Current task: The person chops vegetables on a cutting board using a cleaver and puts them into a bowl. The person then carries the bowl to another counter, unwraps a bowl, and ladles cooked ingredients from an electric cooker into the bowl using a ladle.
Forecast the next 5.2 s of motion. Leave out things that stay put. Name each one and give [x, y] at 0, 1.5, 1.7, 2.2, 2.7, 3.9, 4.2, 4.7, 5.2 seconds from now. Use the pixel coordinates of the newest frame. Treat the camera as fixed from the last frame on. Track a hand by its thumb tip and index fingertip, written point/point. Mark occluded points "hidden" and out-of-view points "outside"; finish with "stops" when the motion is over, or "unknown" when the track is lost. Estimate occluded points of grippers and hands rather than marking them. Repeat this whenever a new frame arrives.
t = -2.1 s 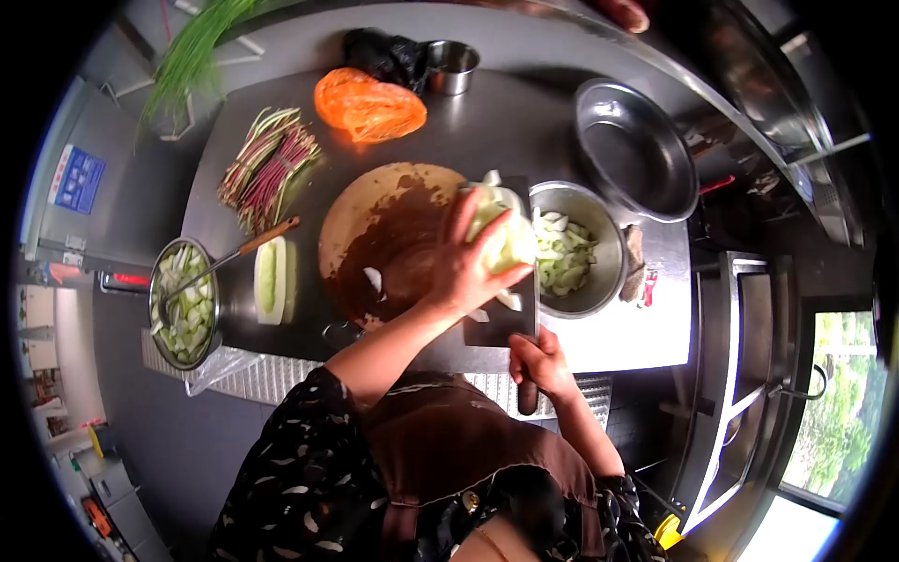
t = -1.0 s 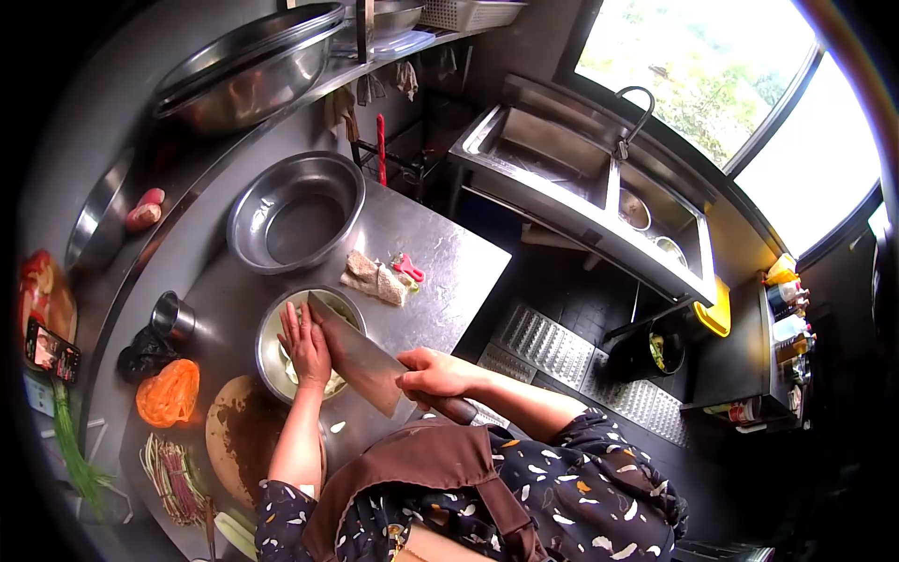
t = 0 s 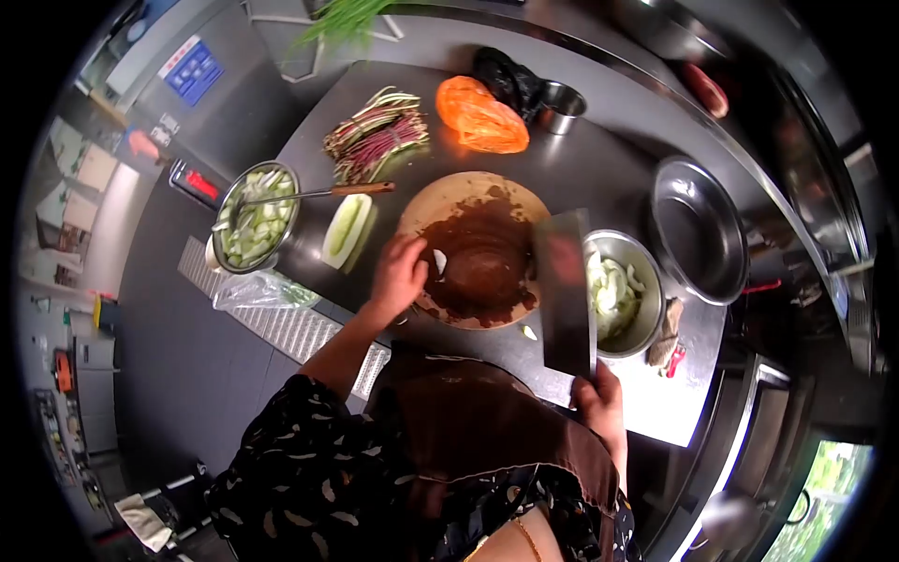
steel cleaver: [565, 298] [526, 275] [526, 278] [508, 287] [508, 284] [490, 276] [490, 279] [488, 274] [484, 272]
peeled pale green gourd half: [347, 230] [454, 278] [454, 275] [451, 275] [445, 272] [436, 268] stops
left hand: [422, 264]/[423, 243] [468, 304]/[480, 275] [467, 297]/[479, 269] [484, 289]/[491, 281] [471, 288]/[483, 270] [465, 272]/[469, 265] stops
right hand: [578, 380]/[574, 364] [522, 350]/[535, 323] [529, 359]/[541, 326] [528, 373]/[539, 339] [526, 368]/[536, 339] [519, 350]/[523, 321] [518, 351]/[522, 322] [512, 347]/[520, 324] [511, 341]/[518, 326]

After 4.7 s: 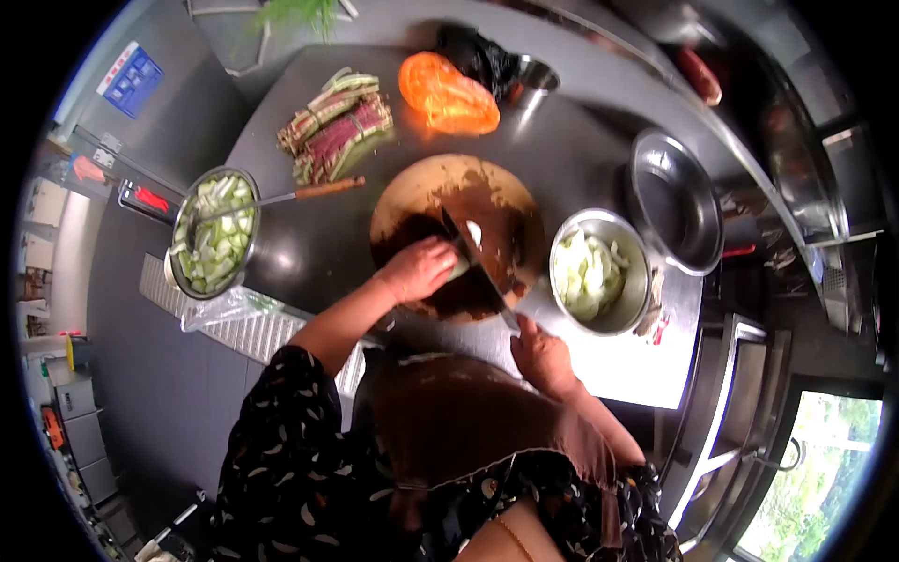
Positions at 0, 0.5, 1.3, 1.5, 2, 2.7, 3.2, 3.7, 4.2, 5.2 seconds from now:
steel cleaver: [479, 267] [475, 267] [483, 276] [472, 272] [471, 272] [467, 271] [470, 274] stops
left hand: [450, 273]/[452, 266] [450, 272]/[453, 263] [450, 271]/[450, 265] [447, 273]/[448, 268] [444, 275]/[446, 267] [442, 276]/[444, 269] [438, 275]/[441, 267] [438, 275]/[441, 268] [435, 276]/[437, 270] [434, 279]/[433, 273]
right hand: [513, 341]/[518, 316] [513, 337]/[516, 319] [525, 347]/[529, 336] [511, 338]/[515, 329] [507, 337]/[511, 329] [503, 335]/[509, 329] [513, 345]/[516, 332] [506, 338]/[508, 327] [498, 333]/[504, 326] [508, 340]/[510, 331]

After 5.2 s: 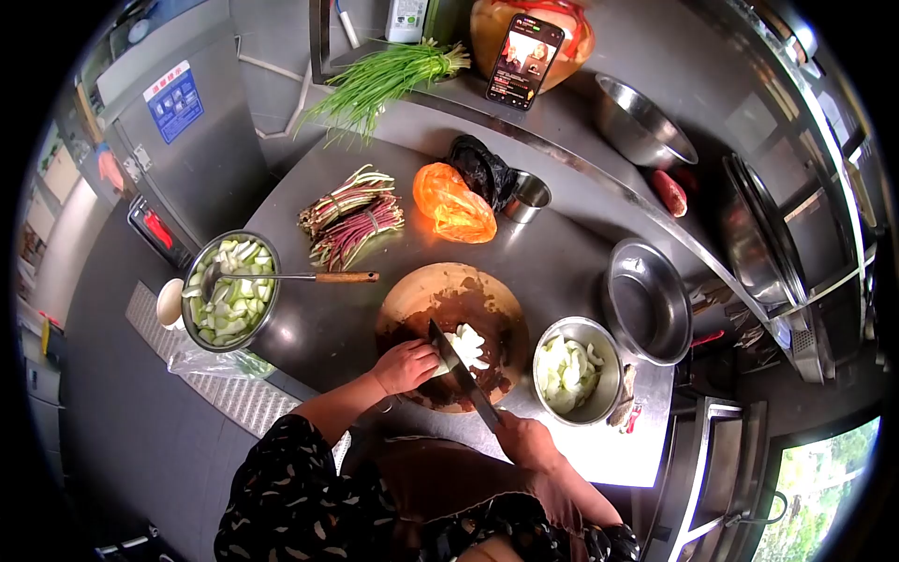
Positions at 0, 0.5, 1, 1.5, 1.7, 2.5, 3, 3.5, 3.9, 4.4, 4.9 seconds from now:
steel cleaver: [462, 372] [456, 370] [454, 375] [449, 370] [452, 373] [445, 368] [444, 370] [439, 371] [442, 376] [435, 368] [432, 367]
left hand: [434, 371]/[434, 366] [428, 372]/[429, 365] [428, 371]/[428, 364] [423, 373]/[426, 367] [425, 370]/[426, 364] [423, 372]/[423, 367] [422, 371]/[422, 367] [419, 374]/[418, 368] stops
right hand: [497, 425]/[499, 418] [489, 426]/[491, 417] [486, 429]/[491, 423] [479, 420]/[481, 412] [487, 429]/[491, 421] [475, 418]/[480, 412] [480, 425]/[483, 416] [467, 420]/[474, 416] [472, 431]/[477, 427] [465, 417]/[472, 417] [460, 416]/[469, 416]

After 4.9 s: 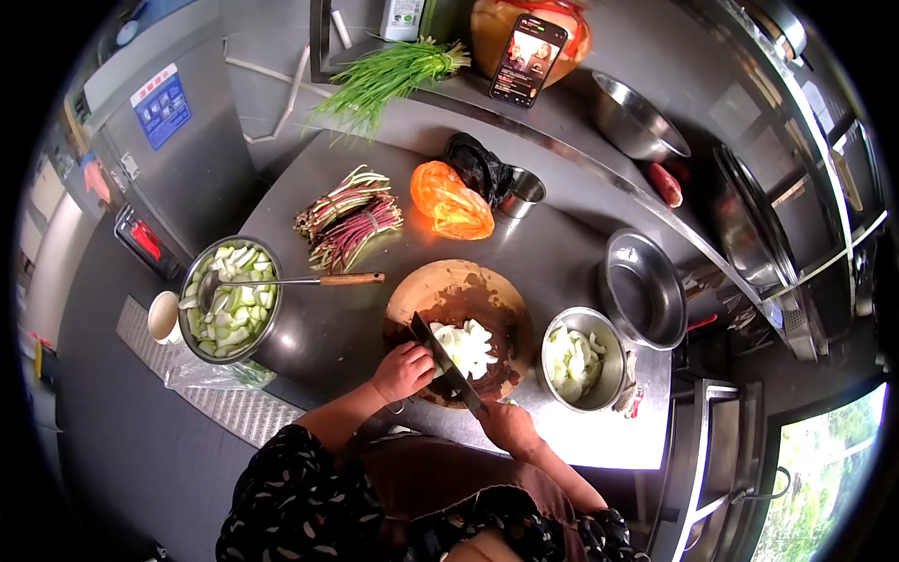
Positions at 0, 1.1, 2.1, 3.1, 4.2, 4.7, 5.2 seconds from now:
steel cleaver: [445, 364] [470, 362] [470, 357] [462, 363] [456, 356] stops
peeled pale green gourd half: [416, 370] [433, 360] [434, 360] [429, 363] stops
left hand: [431, 377]/[431, 367] [451, 363]/[452, 354] [446, 363]/[447, 357] [444, 365]/[444, 358] [438, 363]/[438, 358] stops
right hand: [478, 410]/[485, 410] [500, 414]/[503, 408] [496, 406]/[501, 404] [490, 411]/[493, 407] [483, 405]/[487, 408] stops

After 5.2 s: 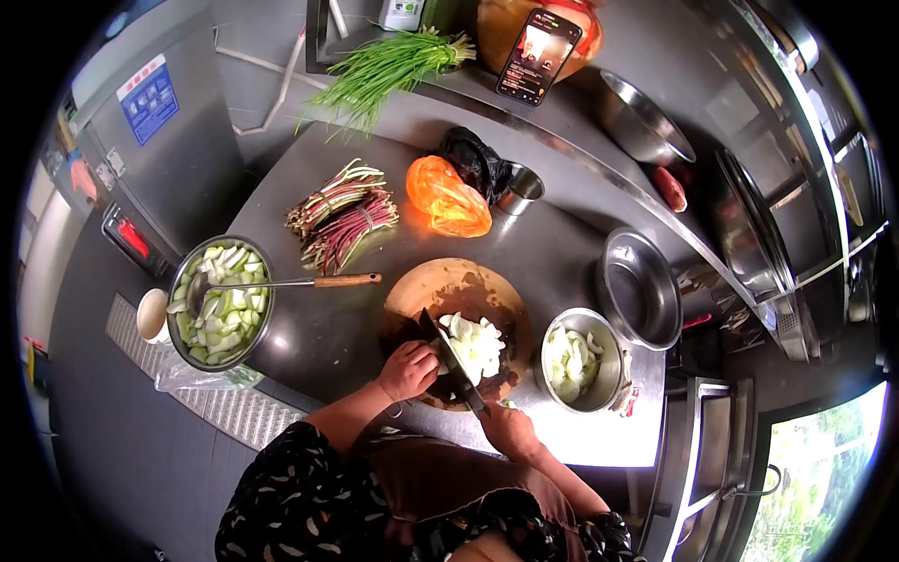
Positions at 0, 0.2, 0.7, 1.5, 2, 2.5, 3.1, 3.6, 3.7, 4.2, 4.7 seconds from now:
steel cleaver: [451, 361] [457, 362] [459, 367] [453, 366] [452, 366] [447, 368] [446, 369] [442, 364] [446, 368] [442, 367] [432, 361]

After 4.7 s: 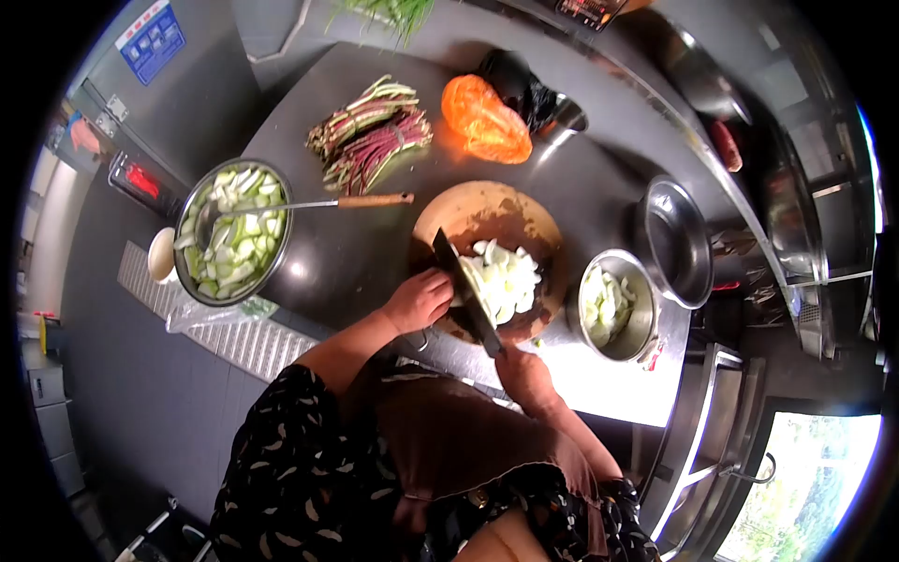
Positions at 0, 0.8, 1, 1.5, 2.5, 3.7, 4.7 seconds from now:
steel cleaver: [466, 292] [481, 288] [488, 290] [487, 290] [477, 290] [480, 299] [483, 299]
left hand: [449, 303]/[450, 294] [457, 291]/[463, 282] [456, 291]/[464, 279] [456, 291]/[464, 280] [453, 294]/[456, 282] stops
right hand: [499, 357]/[502, 349] [506, 351]/[509, 345] [517, 357]/[518, 347] [515, 352]/[517, 350] [501, 349]/[504, 345] [508, 363]/[510, 360] [511, 361]/[515, 360]

